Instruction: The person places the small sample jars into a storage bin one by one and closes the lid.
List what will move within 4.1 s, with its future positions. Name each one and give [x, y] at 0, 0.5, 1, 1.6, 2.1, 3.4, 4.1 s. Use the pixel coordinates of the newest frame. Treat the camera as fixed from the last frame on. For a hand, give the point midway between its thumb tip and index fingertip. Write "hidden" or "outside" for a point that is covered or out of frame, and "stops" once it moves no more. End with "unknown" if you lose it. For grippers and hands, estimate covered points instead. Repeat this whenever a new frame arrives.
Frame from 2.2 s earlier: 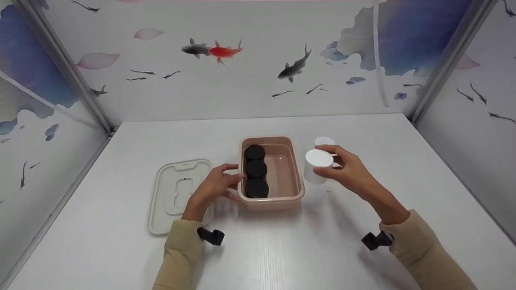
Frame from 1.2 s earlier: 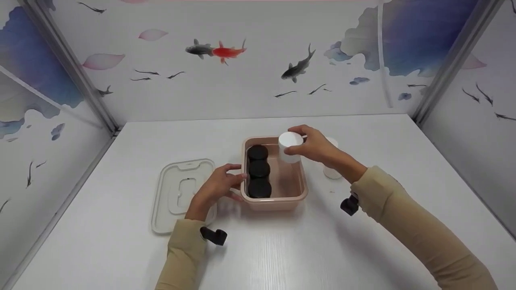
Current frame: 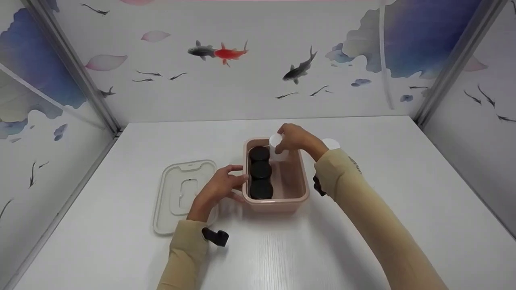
white sample jar: [277, 147] [278, 152] [278, 157] stops
right hand: [281, 143] [282, 149] [283, 155] [283, 149] [286, 143] [327, 145] [337, 159]

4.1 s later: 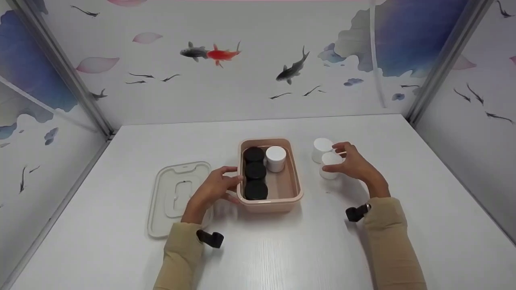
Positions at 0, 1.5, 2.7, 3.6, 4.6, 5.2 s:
white sample jar: [330, 166] [325, 152] [296, 148] [279, 160] [275, 174] [276, 174]
right hand: [331, 158] [326, 149] [299, 145] [282, 159] [279, 175] [272, 163]

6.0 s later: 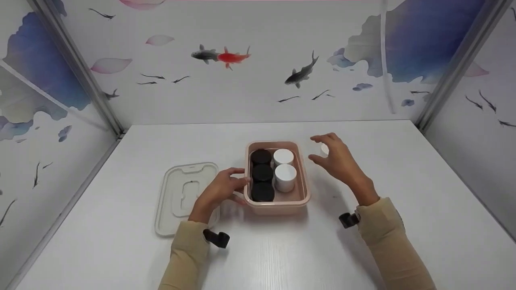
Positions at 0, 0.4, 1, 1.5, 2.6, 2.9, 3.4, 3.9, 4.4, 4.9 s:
white sample jar: [326, 151] [326, 151] [326, 151] [328, 154] [328, 158] [325, 152] [318, 150] [303, 164] [292, 179] [286, 188]
left hand: [252, 175] [253, 175] [253, 175] [252, 175] [253, 175] [253, 175] [253, 176] [253, 175] [245, 175] [225, 179]
right hand: [313, 149] [330, 143] [337, 145] [336, 149] [333, 153] [331, 147] [320, 144] [305, 159] [293, 176] [289, 189]

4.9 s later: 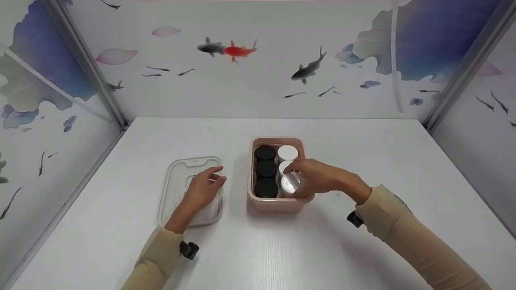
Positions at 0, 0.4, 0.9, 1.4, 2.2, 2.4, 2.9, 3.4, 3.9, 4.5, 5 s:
white plastic bin lid: [193, 190] [193, 190] [193, 190] [193, 190] [189, 188] [190, 187] [187, 183] [198, 187] [213, 192] [224, 187] [244, 170]
left hand: [228, 174] [195, 182] [157, 182] [161, 193] [167, 191] [167, 188] [177, 181] [200, 180] [221, 182] [197, 178] [215, 163]
right hand: [292, 185] [291, 187] [251, 172] [217, 195] [216, 204] [215, 207] [203, 195] [200, 168] [220, 169] [245, 165] [273, 148]

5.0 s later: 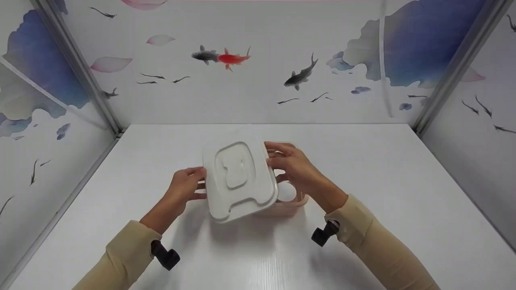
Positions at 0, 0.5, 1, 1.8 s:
white plastic bin lid: [239, 176] [267, 157] [275, 165] hidden
left hand: [209, 169] [238, 148] [250, 152] unknown
right hand: [267, 153] [295, 146] [303, 157] unknown

